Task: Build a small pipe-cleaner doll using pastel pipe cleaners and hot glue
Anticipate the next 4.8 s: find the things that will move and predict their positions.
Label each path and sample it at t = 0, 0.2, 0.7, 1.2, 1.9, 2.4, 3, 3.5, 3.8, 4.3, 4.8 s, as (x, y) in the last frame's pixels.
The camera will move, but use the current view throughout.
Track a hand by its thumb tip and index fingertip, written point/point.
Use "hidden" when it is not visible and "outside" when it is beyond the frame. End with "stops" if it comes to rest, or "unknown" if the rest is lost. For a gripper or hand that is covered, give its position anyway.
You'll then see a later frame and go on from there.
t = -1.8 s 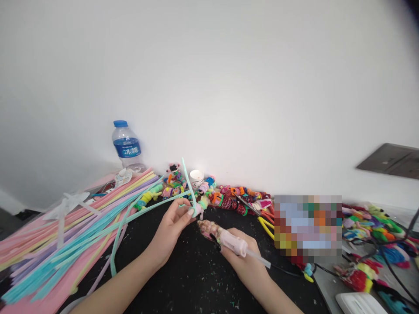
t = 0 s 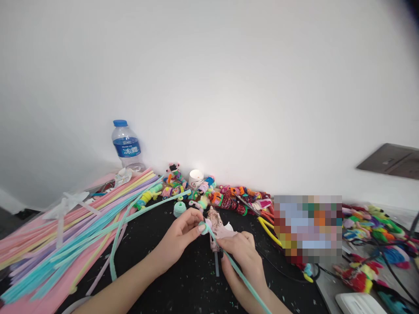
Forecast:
mint and pink pipe-cleaner doll piece: (206, 227) (205, 224) (205, 226) (207, 232) (210, 240) (211, 242) (210, 235) (213, 242) stops
left hand: (205, 225)/(203, 224) (202, 221)/(202, 220) (203, 223)/(202, 221) (207, 229)/(206, 228) (210, 237)/(210, 237) (211, 241)/(213, 240) (210, 231)/(206, 228) (211, 245)/(210, 236) (211, 243)/(211, 238) (213, 242)/(213, 239) (214, 250)/(215, 241)
right hand: (228, 254)/(216, 246) (224, 253)/(212, 244) (217, 257)/(205, 249) (214, 258)/(203, 253) (212, 259)/(201, 252) (211, 260)/(200, 251) (223, 256)/(218, 262) (231, 246)/(228, 255) (227, 247)/(226, 256) (224, 253)/(224, 265) (228, 245)/(227, 255)

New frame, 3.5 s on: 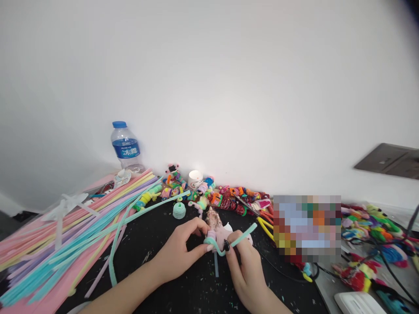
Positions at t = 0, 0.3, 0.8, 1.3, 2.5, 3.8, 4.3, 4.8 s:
pink hot glue gun: (219, 232) (219, 232) (219, 232) (219, 232) (219, 232) (218, 233) (223, 234) (234, 233)
mint and pink pipe-cleaner doll piece: (212, 242) (212, 242) (211, 243) (212, 245) (212, 245) (203, 223) (199, 216) (199, 216)
left hand: (210, 245)/(209, 237) (211, 244)/(210, 238) (212, 242)/(212, 239) (214, 251)/(214, 241) (212, 248)/(217, 245) (203, 222)/(203, 218) (198, 216)/(197, 213) (198, 216)/(195, 218)
right hand: (230, 247)/(227, 255) (226, 247)/(225, 257) (224, 253)/(224, 265) (227, 245)/(226, 256) (225, 249)/(227, 261) (234, 246)/(225, 224) (231, 239)/(224, 225) (225, 240)/(223, 241)

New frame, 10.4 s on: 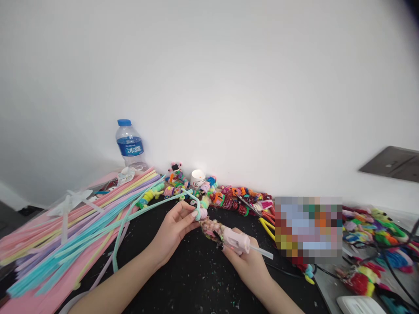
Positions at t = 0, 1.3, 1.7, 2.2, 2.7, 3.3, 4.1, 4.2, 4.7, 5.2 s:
pink hot glue gun: (229, 236) (221, 232) stops
mint and pink pipe-cleaner doll piece: (200, 213) (215, 250) (217, 258) (212, 235) (208, 229) (209, 231) (211, 234) (211, 234) (210, 232) (215, 245)
left hand: (197, 213)/(194, 212) (215, 250)/(220, 252) (218, 259)/(223, 263) (211, 235)/(209, 233) (208, 227)/(206, 227) (209, 227)/(204, 229) (211, 231)/(206, 233) (212, 232)/(206, 233) (211, 228)/(206, 230) (216, 244)/(214, 232)
right hand: (224, 243)/(228, 251) (230, 242)/(232, 251) (231, 246)/(230, 249) (232, 244)/(224, 242) (224, 249)/(218, 256) (220, 262)/(208, 251) (218, 262)/(203, 251) (218, 262)/(203, 252) (220, 260)/(210, 254) (227, 251)/(232, 270)

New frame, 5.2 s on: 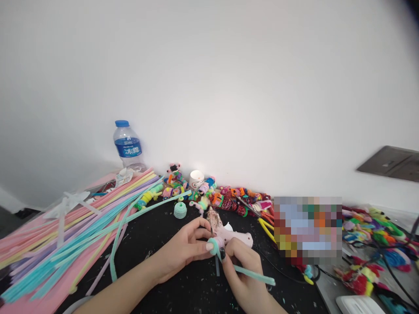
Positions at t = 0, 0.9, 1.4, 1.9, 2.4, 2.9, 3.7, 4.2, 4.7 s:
mint and pink pipe-cleaner doll piece: (213, 246) (215, 266) (213, 248) (211, 244) (211, 245) (211, 245) (214, 248) (212, 248) (215, 271)
left hand: (215, 245)/(213, 233) (216, 279)/(218, 259) (215, 251)/(214, 240) (214, 243)/(210, 237) (214, 243)/(210, 238) (213, 243)/(208, 239) (216, 249)/(212, 237) (216, 250)/(213, 242) (218, 274)/(216, 262)
right hand: (226, 252)/(231, 271) (229, 244)/(237, 268) (231, 249)/(236, 268) (221, 259)/(218, 270) (216, 261)/(211, 269) (216, 261)/(210, 269) (229, 251)/(228, 268) (228, 252)/(229, 271) (230, 244)/(233, 266)

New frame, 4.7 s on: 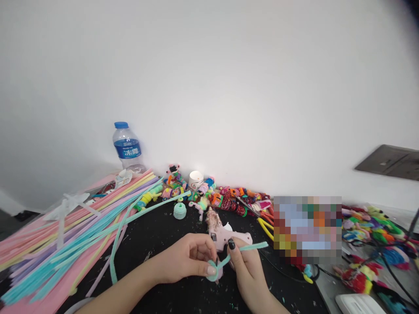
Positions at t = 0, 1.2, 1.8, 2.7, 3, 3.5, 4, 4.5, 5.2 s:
pink hot glue gun: (219, 233) (237, 228) (235, 237) (235, 236) (234, 237) (233, 236) (231, 236) (227, 244) (219, 234)
mint and pink pipe-cleaner doll piece: (215, 270) (196, 213) (199, 219) (199, 220) (198, 218) (198, 217) (197, 216) (194, 209) (213, 247)
left hand: (218, 274)/(215, 262) (192, 212)/(191, 205) (194, 219)/(194, 213) (194, 219)/(193, 214) (194, 218)/(193, 213) (194, 217)/(193, 211) (194, 215)/(192, 211) (190, 209)/(187, 206) (211, 249)/(213, 247)
right hand: (230, 244)/(232, 266) (233, 234)/(229, 227) (223, 244)/(220, 241) (225, 243)/(224, 231) (224, 244)/(223, 231) (223, 245)/(221, 234) (222, 245)/(220, 240) (223, 249)/(221, 247) (232, 243)/(232, 226)

